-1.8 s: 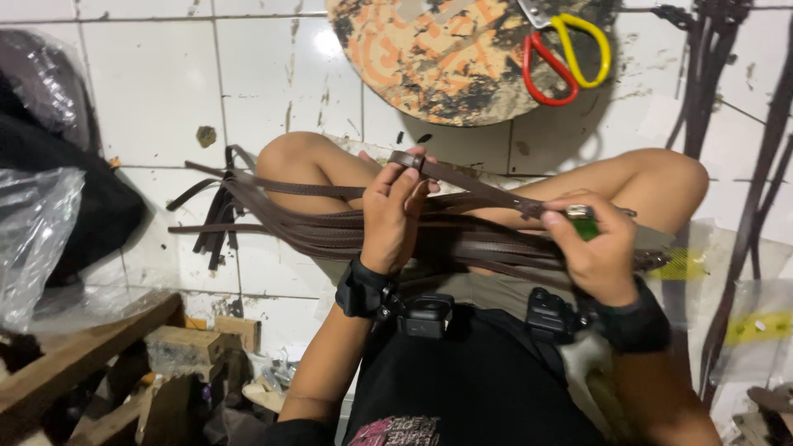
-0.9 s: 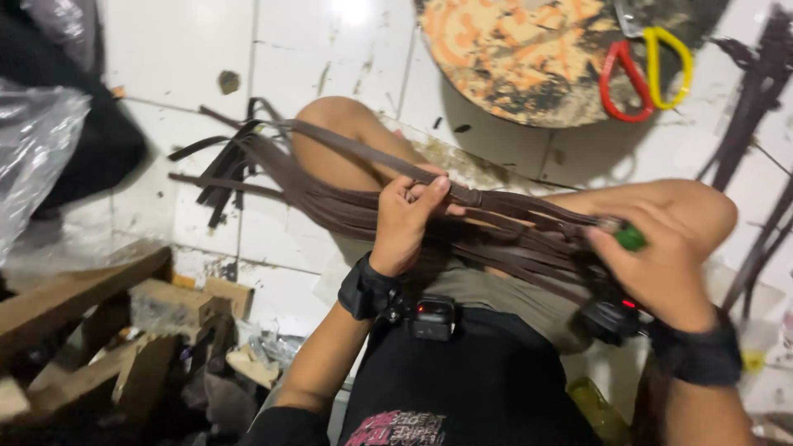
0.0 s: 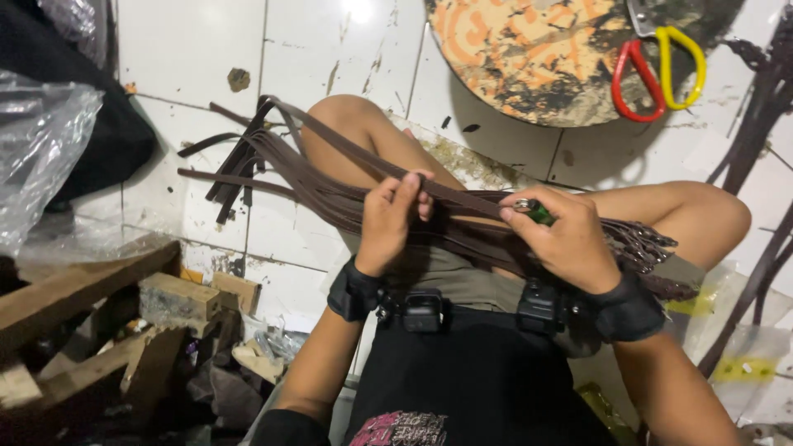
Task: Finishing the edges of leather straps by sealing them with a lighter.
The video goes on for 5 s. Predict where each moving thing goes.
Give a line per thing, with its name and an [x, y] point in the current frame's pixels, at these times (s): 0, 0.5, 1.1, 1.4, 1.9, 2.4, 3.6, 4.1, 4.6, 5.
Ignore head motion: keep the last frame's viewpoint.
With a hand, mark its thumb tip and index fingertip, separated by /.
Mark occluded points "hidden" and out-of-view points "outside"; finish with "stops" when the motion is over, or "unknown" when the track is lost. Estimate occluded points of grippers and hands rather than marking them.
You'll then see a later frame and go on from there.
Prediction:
green lighter: [535, 212] [460, 206] [491, 213] [482, 208] [411, 205] [370, 248] [368, 238] [370, 237] [399, 192] [383, 167]
brown leather strap: [440, 192] [375, 176] [359, 195] [365, 182] [365, 172] [376, 166] [373, 160] [373, 157] [360, 153] [339, 150]
small brown leather keeper loop: [425, 193] [351, 181] [261, 167] [272, 162] [282, 153] [267, 140] [267, 138] [266, 140] [265, 141] [270, 137]
left hand: [413, 178]/[431, 178] [391, 183]/[410, 181] [240, 166]/[271, 161] [255, 160]/[285, 153] [264, 149]/[291, 144] [250, 139]/[277, 133] [249, 135]/[275, 131] [248, 136]/[272, 130] [247, 137]/[273, 131] [252, 134]/[280, 128]
right hand: [506, 214]/[508, 203] [433, 210]/[437, 187] [475, 222]/[478, 213] [461, 224]/[464, 200] [391, 227]/[390, 196] [363, 285]/[344, 234] [352, 280]/[350, 234] [358, 270]/[350, 221] [390, 214]/[377, 179] [368, 179]/[364, 142]

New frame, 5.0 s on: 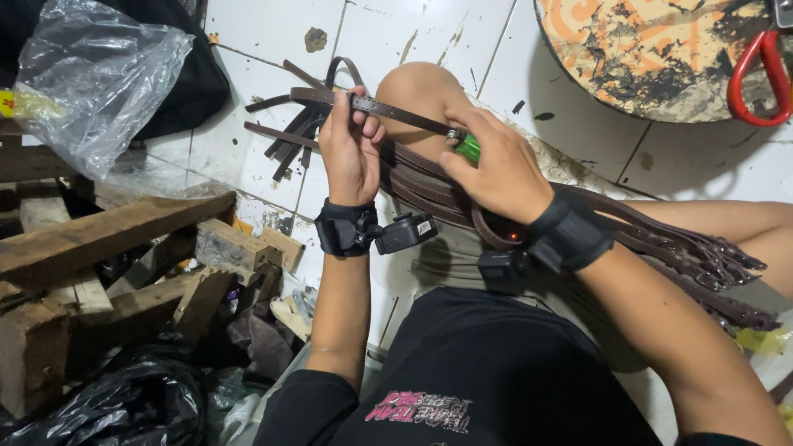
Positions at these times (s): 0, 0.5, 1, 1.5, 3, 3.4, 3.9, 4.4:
green lighter: [466, 146] [447, 133] [442, 130] [469, 142] [459, 158] [483, 161] [756, 102] [645, 233]
brown leather strap: [421, 123] [415, 116] [409, 114] [418, 123] [418, 145] [439, 159] [552, 130] [552, 130]
small brown leather keeper loop: [351, 100] [392, 110] [393, 102] [380, 99] [401, 119] [431, 129] [475, 144] [606, 200]
left hand: [335, 95]/[361, 93] [381, 98]/[401, 105] [382, 95]/[405, 95] [371, 87]/[393, 90] [395, 105]/[406, 122] [287, 73]/[310, 74] [477, 147]/[495, 133] [598, 202]/[612, 185]
right hand: [448, 156]/[451, 116] [428, 134]/[435, 95] [421, 131]/[426, 120] [446, 144]/[449, 136] [437, 178]/[445, 166] [466, 181]/[474, 174] [710, 95]/[705, 85] [666, 218]/[626, 242]

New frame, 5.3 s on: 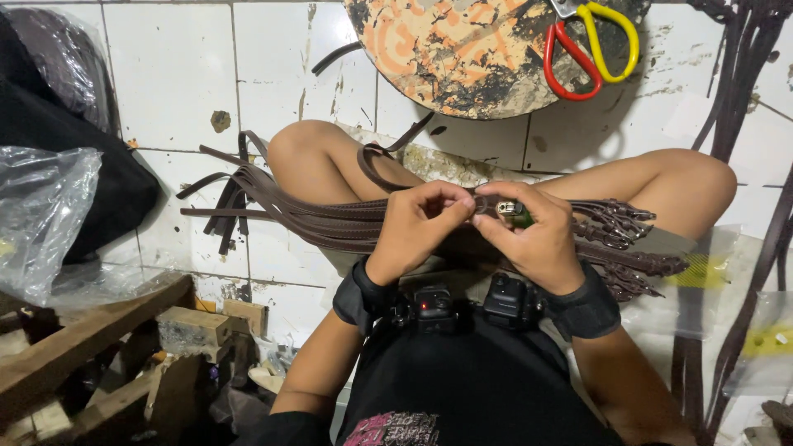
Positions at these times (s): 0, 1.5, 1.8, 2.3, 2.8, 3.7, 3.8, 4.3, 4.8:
green lighter: [515, 214] [504, 209] [496, 206] [495, 214] [493, 216] [534, 180] [540, 149] [501, 45] [501, 45]
brown leather strap: [369, 164] [369, 164] [369, 164] [369, 164] [369, 164] [369, 164] [369, 164] [369, 164] [350, 183]
small brown leather keeper loop: [480, 204] [473, 204] [468, 197] [468, 203] [464, 207] [409, 171] [393, 170] [348, 180] [364, 168]
left hand: [466, 204]/[471, 201] [465, 205]/[463, 208] [463, 204]/[457, 195] [469, 218]/[466, 193] [474, 225]/[462, 195] [406, 180]/[407, 159] [389, 177]/[389, 161] [348, 179]/[353, 177] [348, 165]/[368, 162]
right hand: [480, 218]/[484, 189] [512, 181]/[490, 201] [496, 181]/[492, 210] [499, 191]/[483, 208] [496, 195]/[481, 212] [523, 167]/[517, 161] [524, 149]/[519, 129] [433, 150]/[433, 137] [407, 208]/[397, 177]

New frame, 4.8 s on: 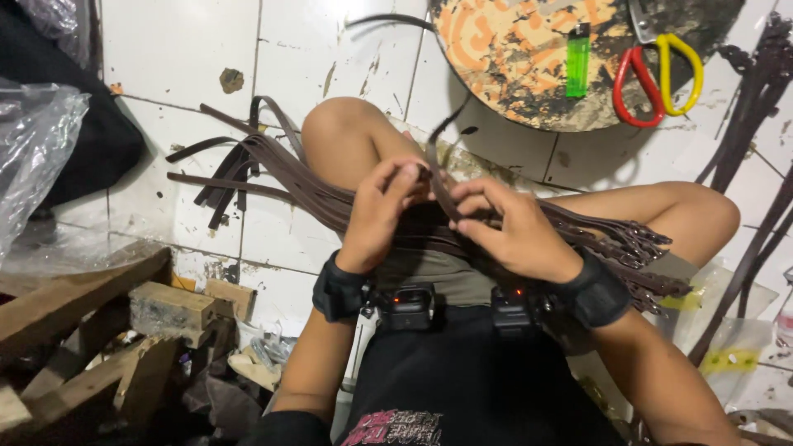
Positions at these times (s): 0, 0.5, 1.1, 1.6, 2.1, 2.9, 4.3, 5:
brown leather strap: [444, 198] [461, 259] [501, 265] [497, 262] [541, 268] [506, 242] [505, 220] [466, 233]
small brown leather keeper loop: [423, 173] [439, 187] [459, 204] [498, 223] [482, 206] [472, 210] hidden hidden
left hand: [408, 168]/[426, 167] [450, 191]/[453, 173] [450, 201]/[464, 200] [488, 221]/[491, 222] [481, 224]/[488, 220] [464, 208]/[466, 212] [301, 151]/[251, 114] [345, 144]/[337, 145]
right hand: [464, 222]/[457, 189] [502, 245]/[492, 213] [498, 239]/[496, 230] [514, 232]/[504, 215] [530, 222]/[513, 232] [514, 251]/[514, 269] [518, 248]/[508, 238] [528, 284]/[518, 275]

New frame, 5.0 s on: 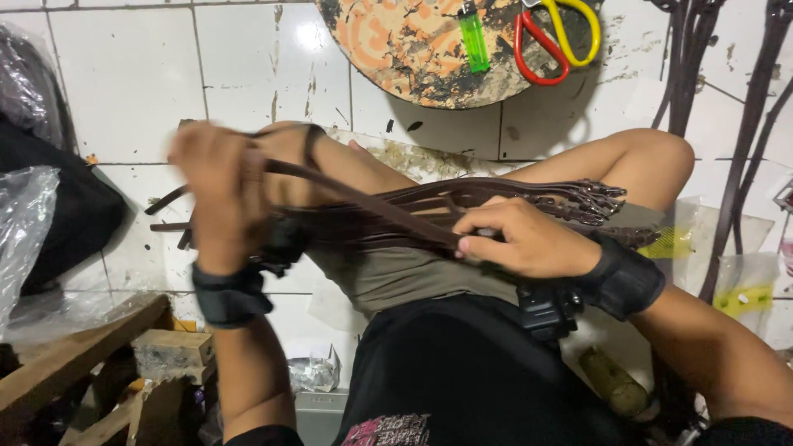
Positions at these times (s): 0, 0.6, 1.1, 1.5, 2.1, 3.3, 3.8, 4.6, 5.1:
brown leather strap: [378, 208] [365, 197] [417, 165] [420, 148] [422, 128] [508, 54] hidden hidden hidden
brown leather strap: hidden hidden hidden hidden hidden hidden hidden [578, 233] [587, 212]
left hand: [259, 152]/[254, 156] [460, 231]/[446, 224] [523, 225]/[517, 204] [515, 212]/[516, 193] [520, 215]/[518, 189] outside outside [548, 211]/[539, 202] [566, 219]/[571, 201]
right hand: [463, 247]/[458, 242] [484, 227]/[478, 218] [537, 231]/[534, 217] [562, 222]/[566, 205] [568, 237]/[564, 218] outside unknown

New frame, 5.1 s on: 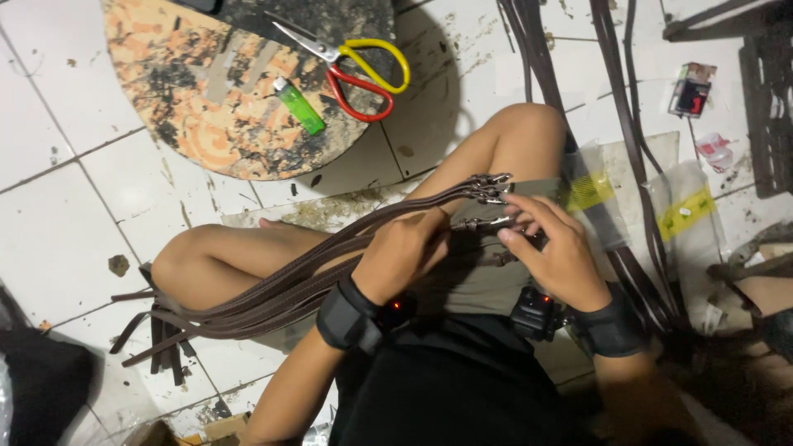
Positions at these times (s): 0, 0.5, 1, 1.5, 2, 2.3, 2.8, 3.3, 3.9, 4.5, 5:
green lighter: [299, 105] [299, 105] [299, 105] [292, 131] [348, 209] [369, 231] [384, 240] [362, 246] stops
brown leather strap: [461, 225] [403, 242] [294, 236] [280, 240] [297, 254] [330, 252] [350, 249] stops
left hand: [445, 239]/[443, 221] [381, 253]/[390, 232] [289, 243]/[292, 232] [279, 251]/[277, 242] [290, 255]/[288, 248] [321, 252]/[320, 246] [342, 252]/[341, 246] [339, 253]/[341, 248] [343, 258]/[340, 252] stops
right hand: [503, 235]/[505, 201] [434, 234]/[421, 222] [299, 184]/[281, 149] [299, 156]/[297, 144] [353, 227]/[327, 193] [368, 244]/[357, 238] [376, 227]/[379, 244] [363, 229]/[361, 238] [359, 229]/[361, 237] stops

